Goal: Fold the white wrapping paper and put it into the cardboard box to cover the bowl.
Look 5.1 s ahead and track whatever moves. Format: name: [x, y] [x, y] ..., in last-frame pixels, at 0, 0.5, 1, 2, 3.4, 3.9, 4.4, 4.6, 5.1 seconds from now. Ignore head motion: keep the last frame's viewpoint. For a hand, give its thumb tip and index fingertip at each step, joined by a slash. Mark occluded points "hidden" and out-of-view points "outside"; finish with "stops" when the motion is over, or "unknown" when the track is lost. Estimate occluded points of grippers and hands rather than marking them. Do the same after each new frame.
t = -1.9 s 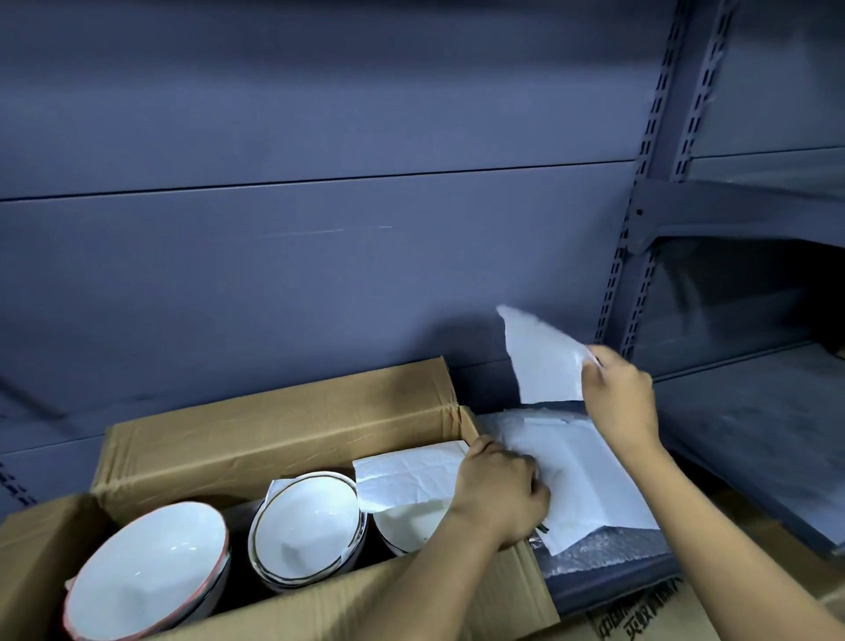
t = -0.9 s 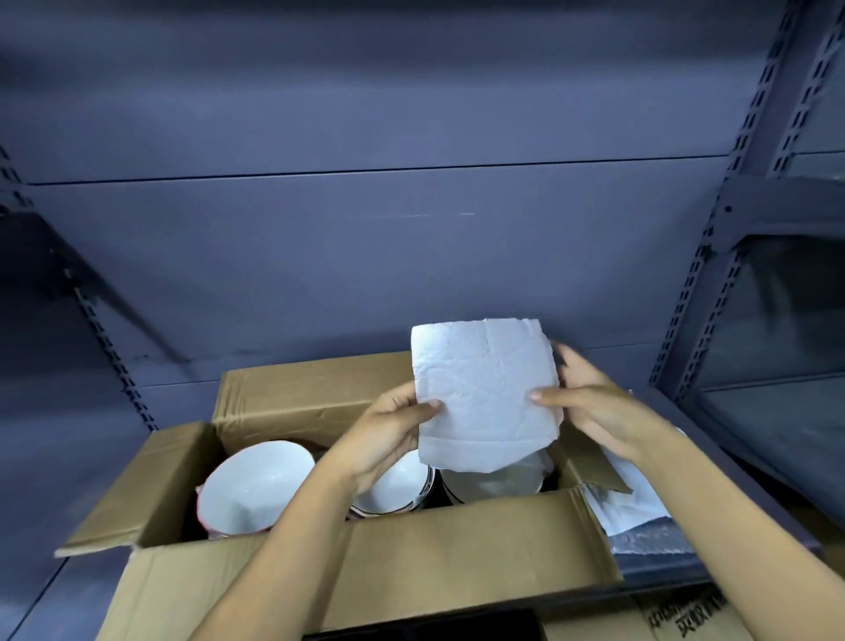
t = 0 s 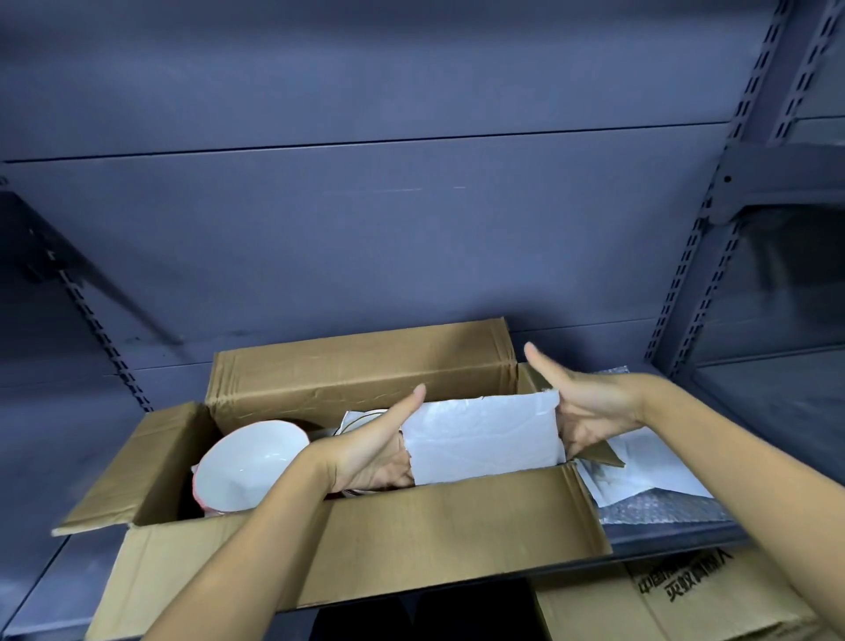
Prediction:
white padded wrapping sheet: [481, 439] [494, 456] [500, 459] [485, 451] [473, 450] [480, 446] stops
white bubble wrapping sheet: [644, 463] [644, 463] [644, 463] [644, 463] [644, 463] [644, 463] [644, 463] [677, 409] [790, 291]
left hand: [429, 396]/[453, 445] [471, 429]/[477, 454] [487, 440]/[476, 465] [443, 436]/[445, 438] [440, 457]/[463, 439] [452, 430]/[468, 415] [610, 439]/[585, 441] [612, 437]/[586, 439] [621, 440]/[584, 452]
right hand: [517, 346]/[491, 447] [481, 433]/[500, 464] [478, 428]/[495, 447] [502, 421]/[503, 422] [479, 447]/[497, 469] [563, 376]/[543, 372] [628, 479]/[619, 418] [643, 468]/[620, 422] [740, 343]/[726, 316]

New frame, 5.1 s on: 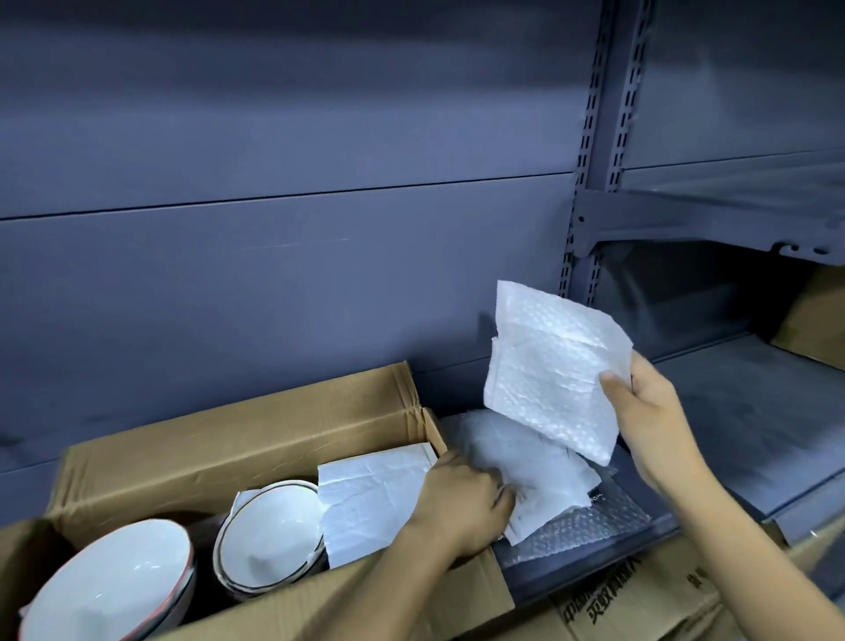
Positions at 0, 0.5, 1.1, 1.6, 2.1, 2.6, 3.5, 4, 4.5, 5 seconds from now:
white bubble wrapping sheet: [554, 370] [312, 432] [197, 449] [212, 468] [214, 470] [228, 482] [240, 497] [250, 516] [243, 520] [247, 514]
left hand: [515, 478]/[489, 492] [268, 442]/[266, 420] [201, 463]/[203, 482] [205, 477]/[199, 502] [212, 491]/[225, 481] [224, 499]/[235, 491] [245, 490]/[270, 471] [273, 490]/[278, 474] [287, 535]/[277, 474] [274, 528]/[276, 472]
right hand: [599, 370]/[582, 348] [406, 398]/[388, 383] [297, 413]/[298, 431] [315, 433]/[300, 438] [330, 435]/[312, 430] [337, 446]/[332, 451] [363, 444]/[312, 445] [296, 490]/[307, 484] [287, 490]/[300, 463] [269, 545]/[270, 481]

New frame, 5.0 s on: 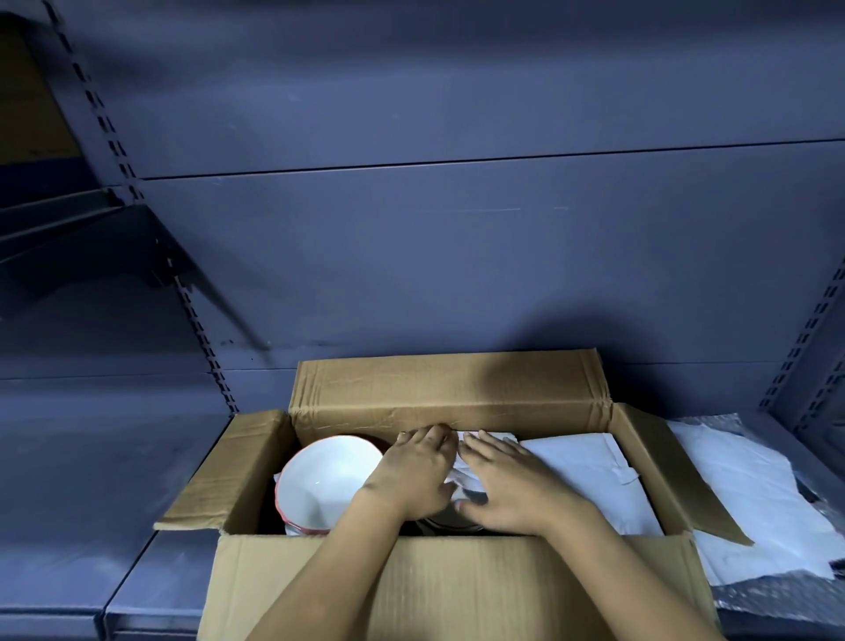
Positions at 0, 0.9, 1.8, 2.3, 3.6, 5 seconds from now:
white bubble wrapping sheet: [465, 460] [462, 442] stops
white crinkled wrapping sheet: [753, 502] [753, 502] [735, 436] [698, 353] [469, 489] [462, 493]
left hand: [453, 476]/[455, 426] [521, 459]/[530, 443] [716, 510]/[680, 502] [715, 442]/[658, 354] [425, 466]/[438, 493] [406, 488]/[393, 490]
right hand: [453, 490]/[452, 433] [665, 388]/[644, 377] [823, 461]/[808, 460] [685, 423]/[669, 384] [505, 491]/[492, 499] [505, 468]/[509, 470]

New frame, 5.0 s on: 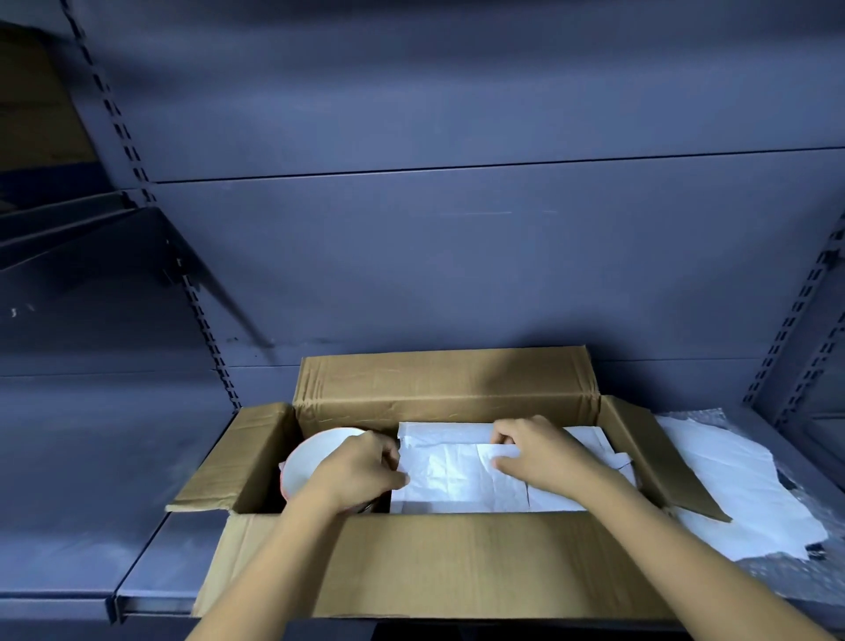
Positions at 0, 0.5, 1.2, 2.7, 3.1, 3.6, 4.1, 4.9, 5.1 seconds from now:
white torn wrapping sheet: [739, 486] [739, 486] [739, 486] [739, 486] [739, 486] [729, 389] [472, 356] [347, 424] [342, 419]
left hand: [405, 476]/[393, 476] [452, 480]/[464, 424] [424, 462]/[443, 429] [674, 466]/[657, 453] [685, 475]/[654, 478] [681, 474]/[650, 481] [385, 380]/[381, 353] [318, 414]/[330, 393] [315, 407]/[334, 403]
right hand: [499, 456]/[502, 457] [488, 457]/[477, 436] [489, 484]/[470, 477] [675, 454]/[656, 418] [695, 502]/[702, 454] [769, 421]/[745, 403] [537, 363]/[509, 351] [417, 420]/[391, 409] [400, 409]/[374, 391]

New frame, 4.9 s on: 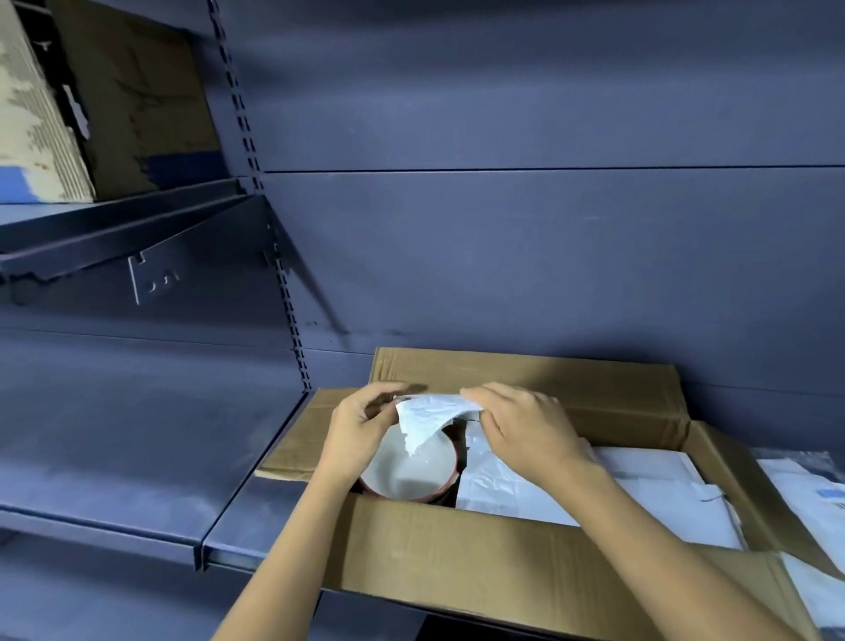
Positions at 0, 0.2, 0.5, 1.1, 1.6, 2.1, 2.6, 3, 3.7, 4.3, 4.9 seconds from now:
white torn wrapping sheet: [433, 415] [428, 410] [423, 406] [444, 433] [436, 440] [444, 442] [440, 439] [443, 436] [438, 436] [440, 447] [434, 449]
left hand: [396, 402]/[411, 383] [394, 396]/[414, 394] [363, 405]/[386, 385] [448, 437]/[435, 416] [453, 460]/[430, 414] [455, 459]/[440, 413] [447, 453]/[436, 413] [437, 454]/[428, 405] [439, 459]/[412, 399] [435, 441]/[421, 407] [421, 437]/[409, 406]
right hand: [496, 421]/[469, 406] [480, 408]/[453, 386] [462, 401]/[443, 384] [444, 416]/[473, 439] [442, 419]/[453, 441] [441, 440]/[446, 420] [435, 437]/[447, 427] [474, 402]/[464, 408] [434, 463]/[430, 458] [458, 431]/[460, 431] [456, 430]/[452, 420]

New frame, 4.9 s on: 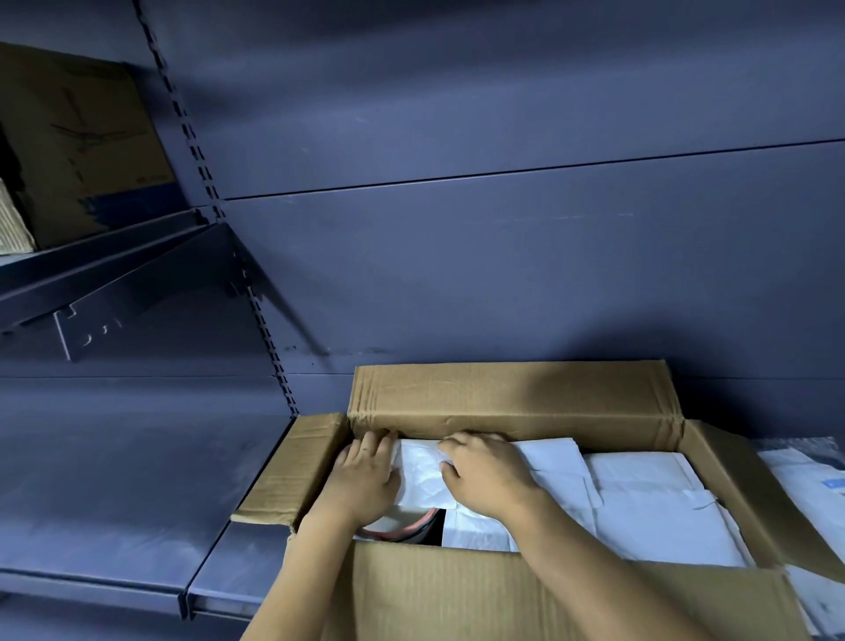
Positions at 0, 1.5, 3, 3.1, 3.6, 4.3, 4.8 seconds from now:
white torn wrapping sheet: [419, 472] [403, 460] stops
white wrapping sheet with label: [812, 500] [832, 530] [425, 471] [410, 480] [412, 495] [397, 512] [405, 510]
left hand: [405, 459]/[394, 425] [821, 550]/[760, 516] [368, 467]/[397, 487] [376, 474]/[383, 503] [395, 478]/[400, 502] [402, 488]/[372, 488] [315, 433]/[304, 405]
right hand: [441, 449]/[438, 437] outside/[835, 525] [471, 488]/[459, 491] [463, 493]/[442, 498] [441, 518]/[427, 514] [442, 522]/[433, 528] [452, 497]/[452, 512]

